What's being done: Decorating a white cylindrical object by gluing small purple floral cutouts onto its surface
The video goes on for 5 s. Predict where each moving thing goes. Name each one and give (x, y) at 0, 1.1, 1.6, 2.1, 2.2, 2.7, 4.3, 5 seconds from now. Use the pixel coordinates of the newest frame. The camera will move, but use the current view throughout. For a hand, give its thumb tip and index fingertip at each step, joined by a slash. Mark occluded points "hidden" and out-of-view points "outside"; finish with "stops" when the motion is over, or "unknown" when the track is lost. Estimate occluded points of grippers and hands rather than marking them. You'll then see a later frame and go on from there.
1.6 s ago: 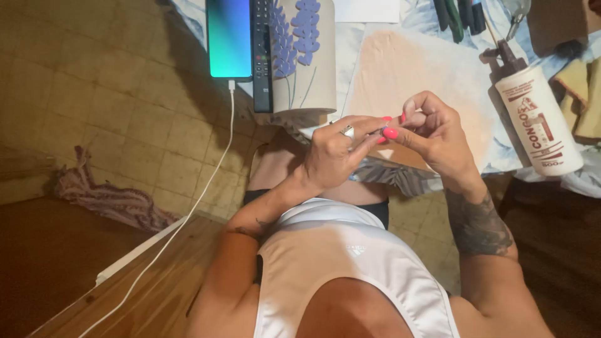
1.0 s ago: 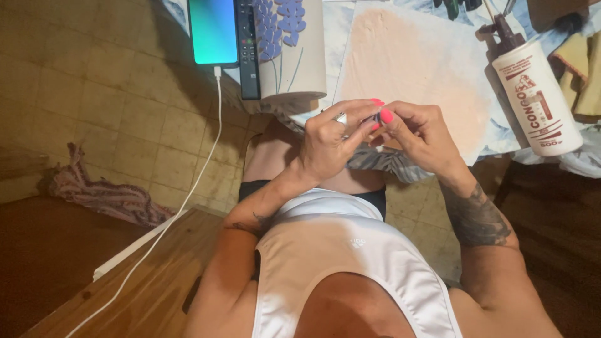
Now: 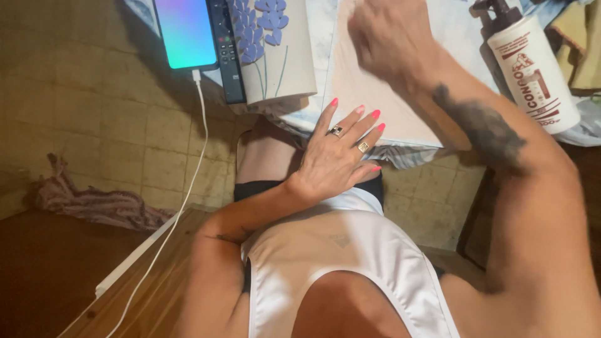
left hand: (377, 169)/(381, 128) (386, 147)/(390, 113) (384, 129)/(403, 110) (387, 128)/(393, 119) (386, 129)/(394, 118) (385, 131)/(392, 118) (380, 160)/(381, 117) (381, 160)/(381, 116)
right hand: (359, 39)/(371, 48) (438, 111)/(435, 115) (398, 116)/(386, 135) (398, 112)/(386, 128) (401, 110)/(387, 126) (393, 113)/(385, 132) (374, 36)/(380, 40) (365, 44)/(382, 46)

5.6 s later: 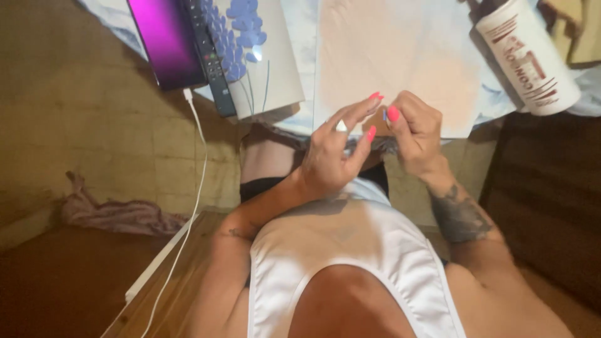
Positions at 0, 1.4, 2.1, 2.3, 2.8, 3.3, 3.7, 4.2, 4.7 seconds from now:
small purple floral cutout: (385, 115) (370, 121) hidden hidden hidden (391, 120) (386, 121) hidden hidden
left hand: (373, 131)/(379, 99) (366, 126)/(362, 114) (381, 151)/(372, 111) (379, 152)/(372, 111) (375, 134)/(372, 106) (387, 128)/(388, 113) (381, 126)/(381, 117) (372, 144)/(369, 119) (372, 151)/(369, 118)
right hand: (393, 111)/(391, 127) (376, 115)/(377, 131) (392, 87)/(407, 95) (351, 36)/(368, 40) (438, 106)/(445, 100) (399, 117)/(405, 132) (392, 115)/(397, 131) (351, 74)/(364, 67) (425, 84)/(435, 82)

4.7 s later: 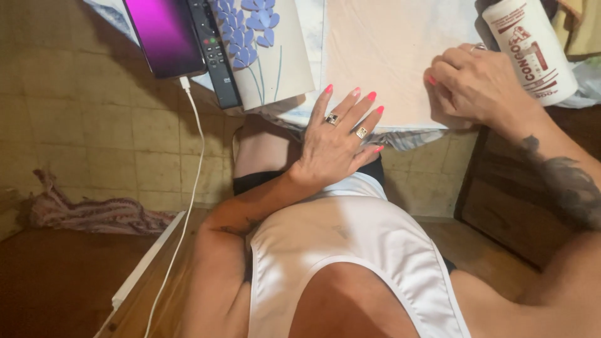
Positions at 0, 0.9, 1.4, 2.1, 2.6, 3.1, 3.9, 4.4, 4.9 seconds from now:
left hand: (380, 145)/(380, 111) (374, 146)/(380, 112) (369, 145)/(379, 111) (369, 147)/(377, 110) (387, 128)/(399, 104) (386, 125)/(393, 114) (379, 126)/(386, 120) (390, 130)/(396, 115) (385, 130)/(391, 121)

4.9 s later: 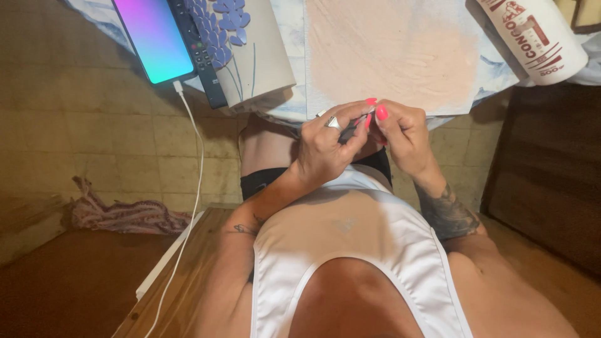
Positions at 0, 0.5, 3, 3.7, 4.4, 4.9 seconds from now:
small purple floral cutout: (372, 113) (364, 108) hidden (383, 95) hidden hidden
left hand: (367, 116)/(372, 106) (360, 116)/(364, 102) (354, 127)/(349, 101) (374, 107)/(381, 89) (376, 118)/(365, 85) (374, 129)/(363, 88)
right hand: (379, 108)/(373, 138) (373, 104)/(366, 122) unknown

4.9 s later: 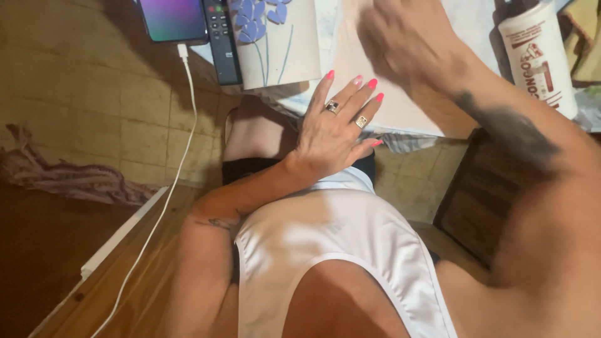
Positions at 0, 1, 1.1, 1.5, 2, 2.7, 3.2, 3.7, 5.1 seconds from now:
small purple floral cutout: hidden (395, 102) (395, 102) hidden hidden hidden hidden (410, 85) hidden
left hand: (380, 141)/(378, 98) (389, 109)/(391, 101) (391, 110)/(391, 100) (385, 126)/(377, 90) (380, 135)/(374, 90) (378, 140)/(376, 91) (404, 129)/(412, 86) (407, 93)/(426, 70) (390, 117)/(397, 81)

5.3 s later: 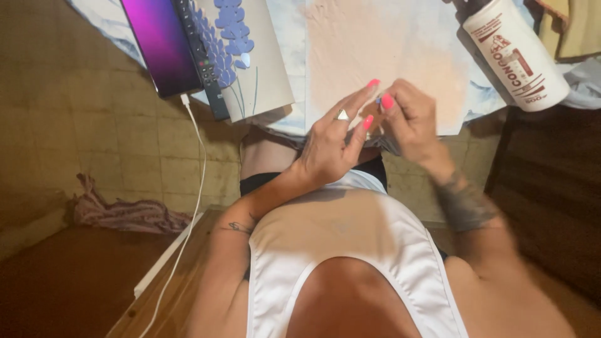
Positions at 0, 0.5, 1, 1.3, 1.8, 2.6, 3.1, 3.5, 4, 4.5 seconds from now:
small purple floral cutout: (378, 101) (371, 107) (368, 110) (382, 125) (381, 109) (375, 116) (372, 116) (383, 130) hidden hidden
white Congo glue bottle with brown pump: (514, 51) (514, 51) (514, 51) (514, 51) (514, 51) (514, 51) (514, 51) (514, 51) (514, 51) (517, 32)
left hand: (367, 121)/(375, 88) (364, 112)/(375, 97) (361, 114)/(370, 98) (380, 136)/(377, 121) (376, 117)/(382, 105) (366, 123)/(373, 111) (365, 126)/(372, 113) (377, 140)/(377, 126) (388, 152)/(388, 146) (393, 133)/(382, 125)
right hand: (387, 100)/(384, 111) (379, 103)/(369, 115) (376, 106)/(367, 119) (383, 120)/(386, 115) (386, 108)/(378, 134) (379, 120)/(371, 135) (378, 119)/(369, 140) (391, 128)/(394, 130) (398, 140)/(402, 132) (505, 66)/(546, 28)

